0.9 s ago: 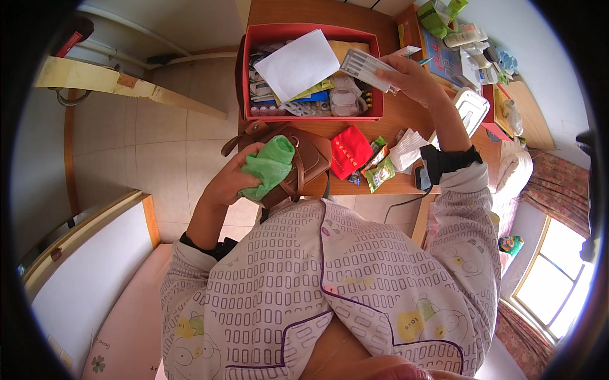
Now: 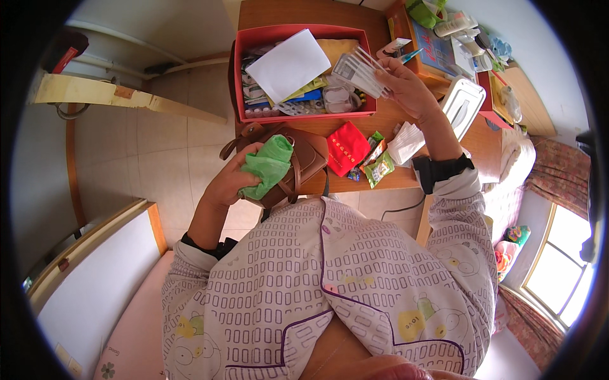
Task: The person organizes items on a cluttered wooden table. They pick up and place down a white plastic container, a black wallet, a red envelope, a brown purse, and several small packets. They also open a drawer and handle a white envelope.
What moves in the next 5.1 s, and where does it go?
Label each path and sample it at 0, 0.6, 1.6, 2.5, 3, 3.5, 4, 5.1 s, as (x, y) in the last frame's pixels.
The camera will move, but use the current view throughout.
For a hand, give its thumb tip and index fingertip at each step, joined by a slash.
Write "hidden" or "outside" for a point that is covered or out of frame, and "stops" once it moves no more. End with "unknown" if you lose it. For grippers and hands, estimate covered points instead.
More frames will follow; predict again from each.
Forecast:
clear striped plastic case: (364, 72) (373, 81) hidden hidden hidden hidden hidden (375, 98)
small white BEKHAN box: (345, 72) (345, 72) (344, 88) (374, 100) (376, 106) (371, 100) (383, 89) (384, 60)
right hand: (376, 70)/(372, 71) (384, 81)/(381, 84) (345, 99)/(351, 74) (397, 103)/(362, 63) (399, 106)/(366, 64) (395, 85)/(375, 83) (391, 83)/(390, 71) (375, 59)/(393, 32)

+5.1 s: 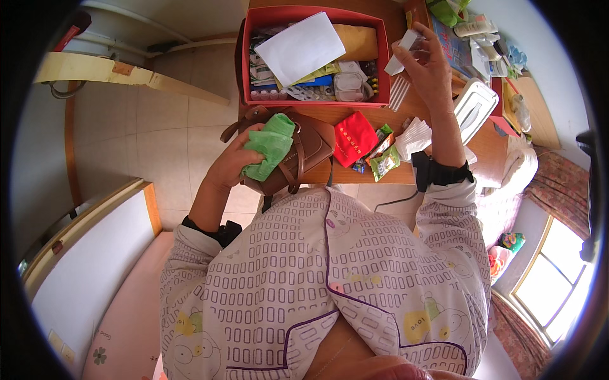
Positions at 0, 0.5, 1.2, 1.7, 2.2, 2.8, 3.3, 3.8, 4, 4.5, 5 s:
small white BEKHAN box: (403, 52) (386, 58) (350, 76) (351, 70) (400, 48) (421, 56) (403, 56) (354, 65) (353, 69) (353, 88) (353, 88)
white translucent plastic container: (349, 83) (349, 83) (343, 88) (341, 86) (372, 58) (390, 59) (378, 65) (344, 80) (345, 85) (338, 85) hidden
white envelope: (300, 48) (300, 48) (300, 48) (300, 48) (300, 48) (300, 48) (300, 48) (300, 48) (300, 48) (300, 48) (304, 62)
right hand: (393, 50)/(414, 25) (378, 65)/(392, 31) (347, 90)/(353, 73) (353, 88)/(352, 64) (387, 64)/(396, 40) (405, 67)/(413, 46) (390, 69)/(400, 46) (355, 78)/(358, 58) (352, 82)/(352, 57) (338, 75)/(334, 52) (325, 51)/(313, 31)

